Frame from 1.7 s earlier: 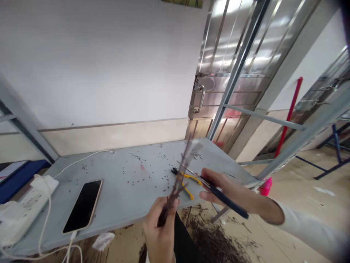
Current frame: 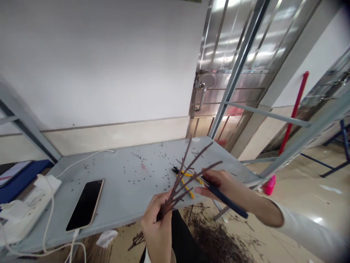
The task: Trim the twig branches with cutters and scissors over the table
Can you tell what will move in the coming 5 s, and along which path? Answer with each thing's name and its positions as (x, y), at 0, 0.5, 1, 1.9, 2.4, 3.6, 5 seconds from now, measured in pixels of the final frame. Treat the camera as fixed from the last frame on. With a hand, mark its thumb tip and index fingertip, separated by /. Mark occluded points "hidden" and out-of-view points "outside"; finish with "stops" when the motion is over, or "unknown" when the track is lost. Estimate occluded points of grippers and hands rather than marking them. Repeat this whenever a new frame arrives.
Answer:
bunch of brown twigs: (176, 191) (150, 175) (144, 178) (143, 180) (145, 180) (155, 181) (152, 175)
dark-handled scissors: (212, 188) (218, 187) (218, 176) (210, 168) stops
yellow-handled cutters: (185, 178) (185, 178) (185, 178) (187, 176) (195, 177) hidden (189, 190)
left hand: (170, 198)/(173, 194) (157, 185)/(156, 183) (155, 189)/(156, 188) (154, 193)/(155, 192) (156, 191)/(157, 190) (165, 195)/(166, 193) (154, 184)/(154, 182)
right hand: (195, 191)/(212, 188) (207, 197)/(214, 188) (217, 178)/(222, 177) (190, 184)/(189, 177) (203, 188)/(192, 173) (196, 186)/(190, 177) (193, 201)/(183, 195)

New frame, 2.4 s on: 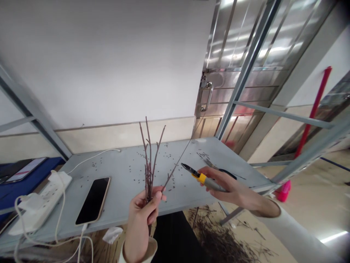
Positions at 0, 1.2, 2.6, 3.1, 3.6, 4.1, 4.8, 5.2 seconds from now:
bunch of brown twigs: (150, 179) (160, 181) (157, 174) (158, 177) (167, 176) (165, 173) (170, 173) (169, 176)
yellow-handled cutters: (201, 178) hidden (194, 191) (200, 200) (193, 176) (196, 195) (194, 188) (196, 180)
left hand: (160, 191)/(162, 190) (170, 195)/(171, 193) (159, 183)/(159, 181) (169, 186)/(171, 188) (172, 184)/(175, 190) (169, 180)/(170, 190) (167, 184)/(170, 182) (168, 185)/(171, 187)
right hand: (210, 190)/(198, 174) (202, 187)/(195, 178) (199, 203)/(188, 196) (202, 215)/(193, 210) (193, 180)/(191, 171) (196, 215)/(190, 201) (196, 200)/(190, 187) (200, 191)/(196, 181)

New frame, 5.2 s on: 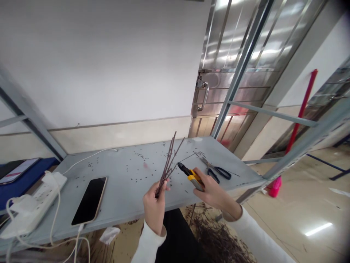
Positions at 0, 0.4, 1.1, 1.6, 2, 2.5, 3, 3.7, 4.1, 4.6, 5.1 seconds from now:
bunch of brown twigs: (166, 174) (170, 178) (158, 173) (155, 175) (161, 172) (166, 176) (161, 177) (166, 177) (167, 180) (158, 173) (158, 167)
yellow-handled cutters: (191, 176) (192, 176) (191, 194) (187, 175) (191, 198) (190, 188) (192, 182) (199, 198) (195, 184) (195, 187) (205, 209)
left hand: (165, 183)/(168, 185) (163, 188)/(169, 183) (165, 182)/(167, 185) (162, 183)/(164, 189) (165, 181)/(166, 185) (169, 183)/(170, 191) (161, 186)/(164, 194) (171, 184)/(174, 191) (174, 188)/(175, 200) (161, 181)/(161, 192) (160, 175)/(161, 184)
right hand: (196, 188)/(192, 179) (195, 188)/(195, 181) (198, 211)/(191, 204) (190, 184)/(189, 178) (204, 224)/(193, 209) (191, 203)/(190, 193) (196, 191)/(193, 183) (210, 222)/(199, 209) (194, 196)/(195, 188) (204, 196)/(199, 190) (205, 234)/(203, 216)

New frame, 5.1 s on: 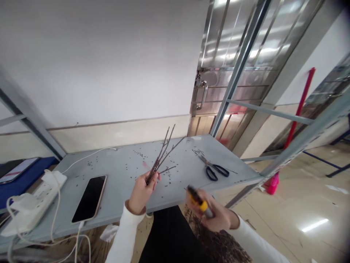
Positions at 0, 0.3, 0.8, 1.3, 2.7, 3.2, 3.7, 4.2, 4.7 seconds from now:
bunch of brown twigs: (156, 165) (149, 170) (145, 174) (151, 173) (161, 185) (156, 179) (161, 178) (156, 184) (150, 181)
yellow-handled cutters: (202, 205) (269, 192) (198, 174) (193, 168) (189, 169) stops
left hand: (159, 172)/(159, 181) (160, 178)/(161, 186) (162, 183)/(160, 198) (169, 188)/(158, 198) (148, 220)/(145, 212) (143, 226)/(151, 228) (147, 224)/(153, 223) (144, 225)/(151, 229) (143, 229)/(150, 232)
right hand: (202, 228)/(201, 211) (255, 187)/(260, 181) (192, 177)/(194, 173) (189, 173)/(191, 167) (176, 123)/(168, 126) (186, 126)/(191, 119) (157, 180)/(157, 179) (158, 182)/(160, 177) (155, 183)/(156, 176)

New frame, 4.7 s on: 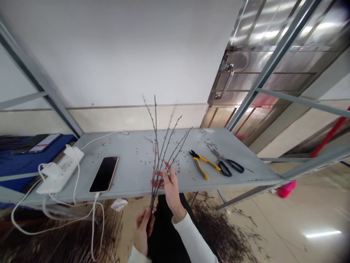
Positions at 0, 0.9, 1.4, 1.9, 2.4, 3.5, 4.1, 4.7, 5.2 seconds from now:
bunch of brown twigs: (159, 167) (161, 174) (161, 166) (159, 169) (158, 172) (163, 170) (163, 171) stops
dark-handled scissors: (224, 161) (224, 161) (221, 158) (227, 162) (236, 161) (174, 113) stops
left hand: (150, 207)/(156, 211) (160, 169)/(159, 168) (157, 169)/(156, 167) (155, 167)/(155, 167) (158, 164)/(158, 161) (156, 172)/(158, 171) stops
right hand: (164, 169)/(165, 162) (161, 175)/(163, 176) (223, 167)/(226, 165) (233, 163)/(236, 162) (238, 168)/(238, 165) (179, 117)/(179, 134) (177, 119)/(178, 138) (176, 121)/(182, 137) (174, 131)/(188, 139)

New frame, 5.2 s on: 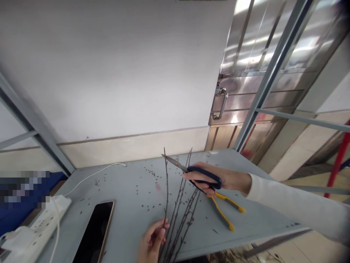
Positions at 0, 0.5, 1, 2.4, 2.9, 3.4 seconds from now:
bunch of brown twigs: (175, 223) (174, 221) (169, 224) (170, 214) (169, 217) (169, 219)
dark-handled scissors: (191, 172) (204, 175) (220, 215) (209, 231) (199, 234) (189, 240)
left hand: (163, 228)/(166, 220) (162, 227)/(164, 220) (166, 212)/(166, 210) (168, 218)/(167, 212) stops
right hand: (184, 174)/(203, 183) (201, 169)/(210, 187) (214, 204)/(214, 225) (209, 232)/(197, 236) (202, 233)/(187, 243) (191, 249)/(181, 251)

